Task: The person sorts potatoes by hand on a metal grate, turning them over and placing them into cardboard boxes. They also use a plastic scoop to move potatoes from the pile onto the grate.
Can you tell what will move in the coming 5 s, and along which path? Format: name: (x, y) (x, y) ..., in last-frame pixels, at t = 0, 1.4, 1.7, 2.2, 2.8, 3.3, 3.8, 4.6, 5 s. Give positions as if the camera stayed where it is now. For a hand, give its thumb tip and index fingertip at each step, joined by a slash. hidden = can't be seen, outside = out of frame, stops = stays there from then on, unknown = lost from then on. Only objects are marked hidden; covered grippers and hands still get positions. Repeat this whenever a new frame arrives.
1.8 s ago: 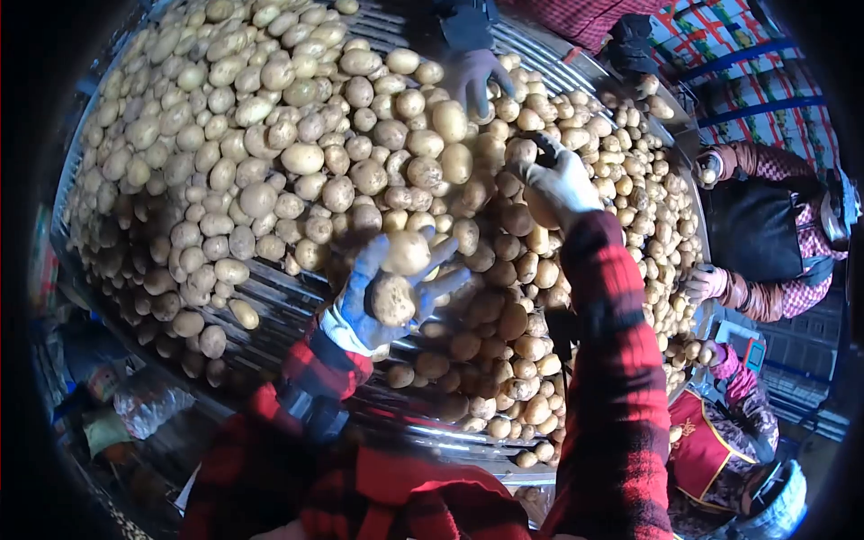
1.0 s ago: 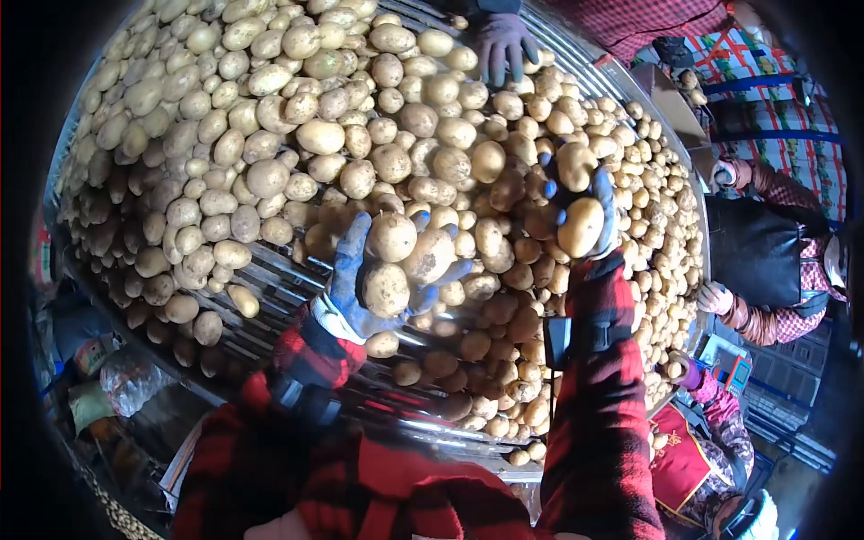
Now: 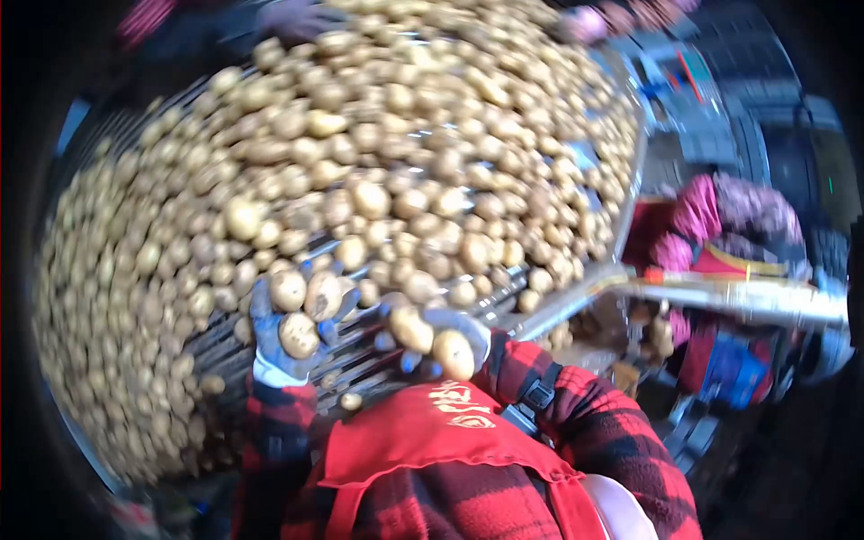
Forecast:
oblong pale potato: hidden hidden hidden (586, 383) (614, 405) hidden hidden hidden hidden
round yellow potato: hidden hidden hidden hidden hidden hidden hidden (376, 189) (362, 298)
left hand: (256, 277)/(309, 257) (518, 380)/(524, 371) (505, 377)/(512, 368) (511, 368)/(513, 361) (498, 357)/(507, 351) (510, 365)/(515, 354) (408, 285)/(403, 235) (435, 346)/(427, 313) (348, 282)/(363, 260)
right hand: (426, 308)/(395, 329) (568, 366)/(573, 353) (524, 339)/(539, 331) (601, 379)/(590, 362) (636, 424)/(636, 420) (578, 352)/(585, 337) (448, 182)/(469, 142) (385, 219)/(373, 190) (384, 300)/(368, 265)

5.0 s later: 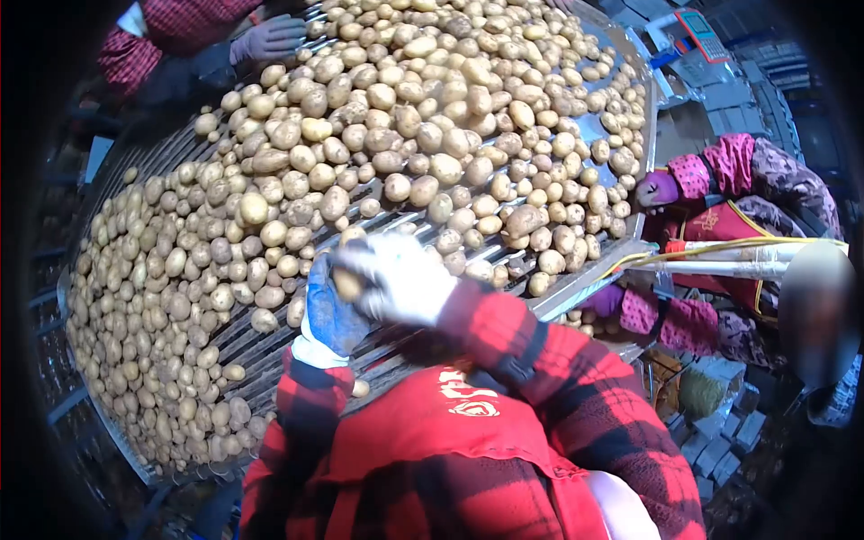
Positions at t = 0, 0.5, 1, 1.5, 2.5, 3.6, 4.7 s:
round yellow potato: (348, 281) (408, 288) (499, 328) (533, 342) hidden hidden hidden
brown potato: (525, 220) (539, 199) (527, 295) (564, 305) (631, 361) hidden hidden
round pale potato: hidden hidden hidden hidden hidden (605, 320) (632, 333)
left hand: (335, 266)/(355, 248) (418, 277)/(426, 259) (515, 312)/(523, 294) (554, 311)/(551, 281) (509, 342)/(540, 321) stops
right hand: (365, 281)/(347, 248) (532, 203)/(530, 178) (553, 261)/(505, 256) (580, 301)/(550, 265) (643, 355)/(639, 343) (596, 325)/(622, 308) (622, 340)/(645, 317)

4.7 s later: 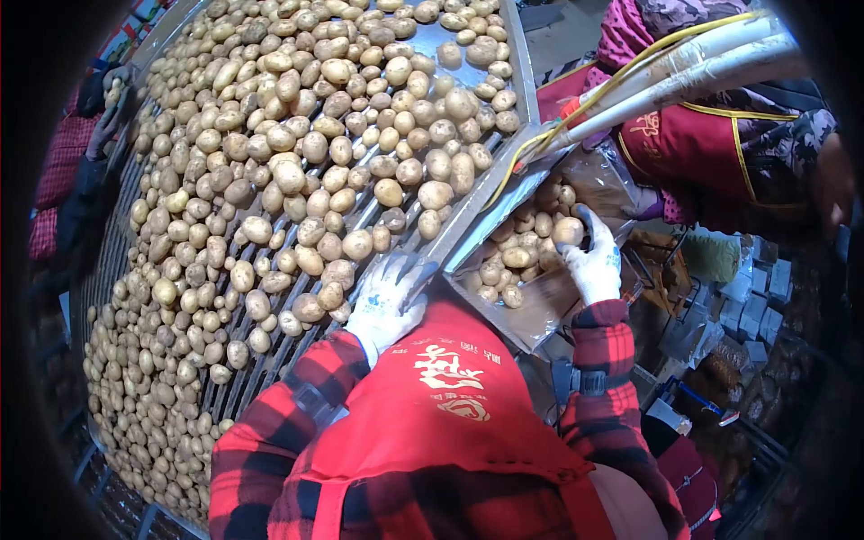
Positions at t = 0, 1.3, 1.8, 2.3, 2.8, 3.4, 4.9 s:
handful of yellow potatoes: hidden hidden hidden hidden hidden (255, 346) (264, 380)
left hand: (419, 303)/(431, 266) (174, 184)/(165, 175) (220, 224)/(202, 197) (268, 283)/(257, 255) (255, 284)/(244, 263) (237, 334)/(238, 321) (236, 367)/(248, 353)
right hand: (559, 245)/(578, 207) (159, 156)/(149, 141) (224, 203)/(211, 180) (244, 104)/(233, 82) (157, 221)/(148, 203) (188, 303)/(169, 299) (237, 292)/(230, 259)

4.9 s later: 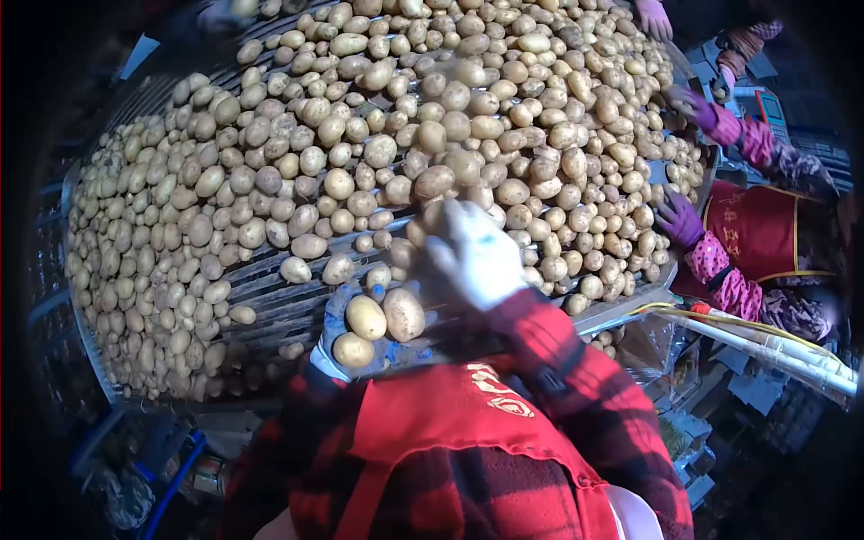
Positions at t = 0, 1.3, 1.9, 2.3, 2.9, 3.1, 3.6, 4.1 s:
round brown potato: hidden hidden hidden (514, 162) (525, 205) (535, 317) (641, 438) hidden
left hand: (350, 290)/(376, 288) (565, 343)/(575, 333) (441, 275)/(441, 251) (447, 197)/(450, 160) (435, 199)/(438, 155) (439, 188)/(444, 150) (437, 184)/(434, 145) (432, 242)/(432, 198)
right hand: (441, 238)/(457, 205) (615, 358)/(624, 348) (439, 186)/(447, 152) (513, 162)/(498, 134) (558, 198)/(522, 167) (547, 324)/(525, 283) (648, 434)/(650, 427) (643, 330)/(651, 312)

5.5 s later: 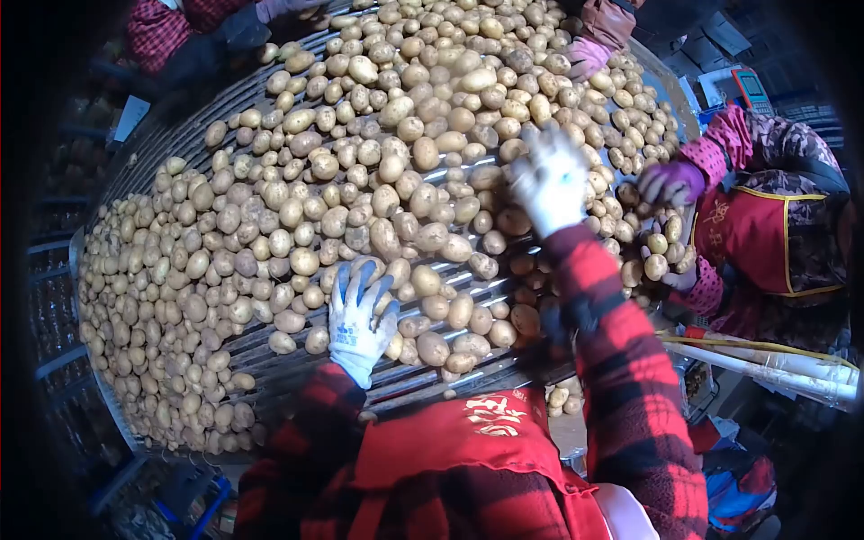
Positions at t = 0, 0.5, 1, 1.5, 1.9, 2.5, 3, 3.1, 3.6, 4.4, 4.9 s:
handful of oblong potatoes: hidden hidden hidden hidden hidden hidden hidden hidden hidden (314, 167) (392, 324)
left hand: (393, 308)/(389, 278) (385, 315)/(380, 288) (426, 306)/(437, 285) (421, 300)/(432, 278) (352, 181)/(344, 152) (446, 254)/(441, 227) (391, 295)/(389, 266) (373, 295)/(365, 261) (375, 294)/(364, 258) (355, 300)/(345, 269) (253, 172)/(240, 167)
right hand: (513, 173)/(522, 140) (518, 260)/(521, 224) (514, 162)/(515, 137) (575, 208)/(582, 188) (411, 130)/(405, 94) (454, 230)/(443, 190) (474, 266)/(473, 241) (493, 233)/(497, 210) (400, 125)/(396, 110) (308, 170)/(301, 147) (384, 282)/(370, 299)

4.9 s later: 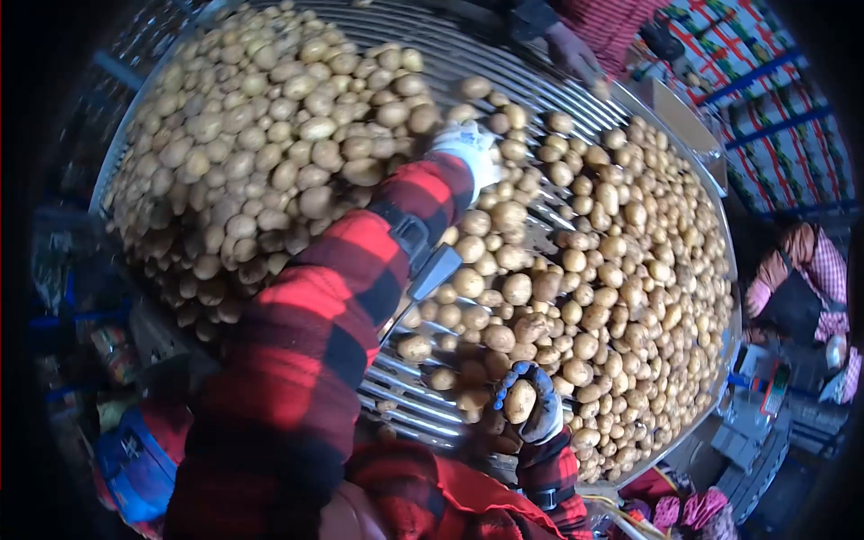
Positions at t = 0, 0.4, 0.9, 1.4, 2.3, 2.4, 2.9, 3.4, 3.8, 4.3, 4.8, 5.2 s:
handful of oblong potatoes: (520, 401) (506, 393) (525, 390) (497, 383) (553, 410) (562, 435) (559, 524) hidden hidden hidden hidden hidden
large oval pale potato: hidden hidden hidden hidden (495, 405) (513, 426) (527, 471) hidden hidden hidden hidden hidden
left hand: (494, 167)/(480, 144) (518, 255)/(524, 235) (383, 254)/(369, 212) (372, 204)/(364, 162) (529, 406)/(557, 378) (550, 420)/(567, 401) (547, 455)/(550, 454) (544, 479)/(552, 474) (448, 353)/(456, 330) (496, 290)/(505, 257) (495, 290)/(512, 261) (496, 291)/(512, 264)
right hand: (540, 369)/(516, 370) (518, 358)/(499, 350) (550, 378)/(526, 341) (515, 375)/(484, 341) (588, 414)/(562, 381) (595, 442)/(571, 406) (568, 528)/(568, 519) (567, 512)/(580, 497) (543, 448)/(564, 427) (509, 306)/(527, 272) (646, 324)/(659, 314) (603, 240)/(607, 234)

